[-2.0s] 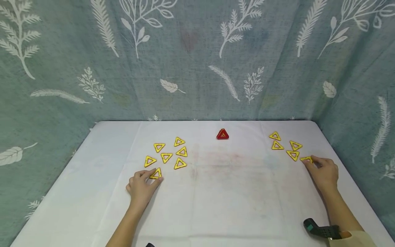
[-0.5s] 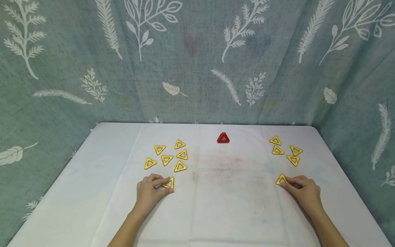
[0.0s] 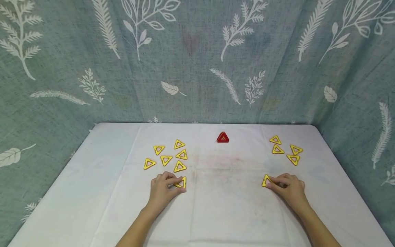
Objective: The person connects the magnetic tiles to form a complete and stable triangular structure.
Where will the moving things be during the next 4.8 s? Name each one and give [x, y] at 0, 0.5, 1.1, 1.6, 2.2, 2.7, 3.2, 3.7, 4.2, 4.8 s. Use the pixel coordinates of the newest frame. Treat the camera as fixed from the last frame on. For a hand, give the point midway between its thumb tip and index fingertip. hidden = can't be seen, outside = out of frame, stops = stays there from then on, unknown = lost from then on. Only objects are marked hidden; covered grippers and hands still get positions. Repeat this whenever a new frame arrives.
yellow and red triangular magnetic tile: [181, 183] [194, 182] [209, 179] [222, 179] [225, 180] stops
yellow and red triangular magnetic tile: [267, 181] [256, 182] [239, 181] stops
yellow and red triangular magnetic tile: [180, 167] [180, 167] [180, 167] [180, 167] [180, 167] [180, 167] [180, 167] [180, 167] [186, 172] [193, 177]
left hand: [177, 184] [190, 181] [204, 179] [217, 178] [221, 179] [213, 182] [186, 177] [176, 166] [180, 169] [188, 176]
right hand: [261, 181] [249, 182] [231, 181] [227, 180] stops

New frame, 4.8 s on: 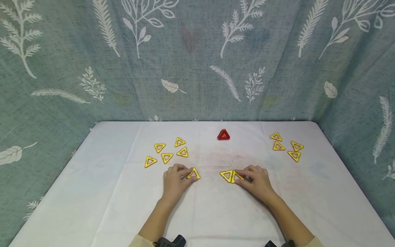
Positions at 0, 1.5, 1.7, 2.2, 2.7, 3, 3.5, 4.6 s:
yellow and red triangular magnetic tile: [194, 174] [217, 179] [218, 179] [221, 180] stops
yellow and red triangular magnetic tile: [183, 152] [183, 152] [183, 152] [183, 152] [183, 152] [183, 152] [183, 153] [191, 157]
left hand: [188, 173] [212, 178] [214, 178] [215, 179] [207, 175] [197, 170] [180, 157] [185, 158]

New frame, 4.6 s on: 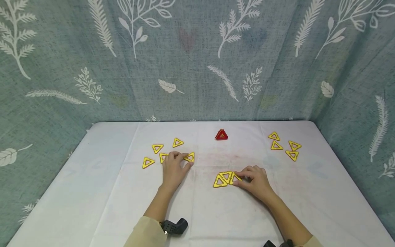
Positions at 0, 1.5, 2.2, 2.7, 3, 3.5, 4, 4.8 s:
yellow and red triangular magnetic tile: [220, 182] [220, 187] [221, 192] stops
yellow and red triangular magnetic tile: [189, 158] [207, 166] [217, 175] [218, 176] stops
left hand: [183, 158] [199, 165] [208, 172] [210, 177] [210, 176] [209, 173] [208, 173] [209, 177]

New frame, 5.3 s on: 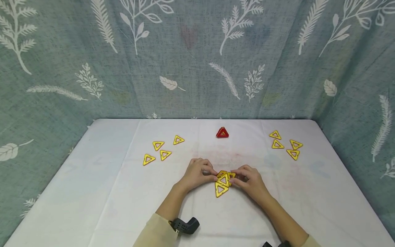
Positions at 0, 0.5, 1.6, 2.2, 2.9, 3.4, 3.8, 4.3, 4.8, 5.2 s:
yellow and red triangular magnetic tile: [220, 189] [221, 189] [214, 189] [216, 182] [218, 175] [219, 174] [223, 176] [223, 176] stops

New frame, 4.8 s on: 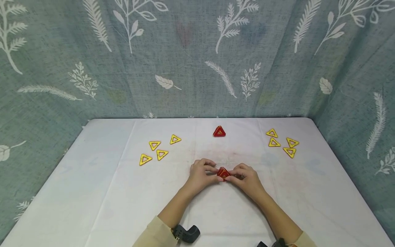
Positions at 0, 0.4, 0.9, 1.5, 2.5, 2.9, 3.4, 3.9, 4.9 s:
yellow and red triangular magnetic tile: [222, 174] [222, 173] [221, 168] [219, 154] [220, 141] stops
left hand: [213, 175] [210, 175] [210, 169] [208, 156] [208, 143] [202, 150] [190, 163] [171, 165] [152, 152]
right hand: [220, 176] [219, 175] [218, 170] [216, 156] [217, 142] [220, 147] [229, 161] [247, 163] [286, 152]

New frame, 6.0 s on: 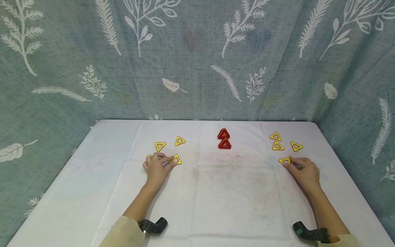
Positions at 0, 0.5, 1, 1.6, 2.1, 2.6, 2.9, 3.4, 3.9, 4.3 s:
yellow triangular magnetic tile: [177, 160] [182, 163] [189, 165] [202, 168] [214, 173] [221, 176] [222, 177] [221, 178] [219, 179] [218, 179]
yellow triangular magnetic tile: [286, 162] [275, 168] [262, 173] [250, 175] [242, 176] [235, 178] [231, 178] [230, 178] stops
left hand: [168, 159] [174, 163] [181, 164] [195, 167] [205, 171] [214, 174] [214, 175] [215, 176] [213, 177] [212, 178]
right hand: [280, 160] [270, 169] [257, 173] [245, 175] [237, 177] [229, 177] [225, 178] [224, 178] [230, 174] [241, 166]

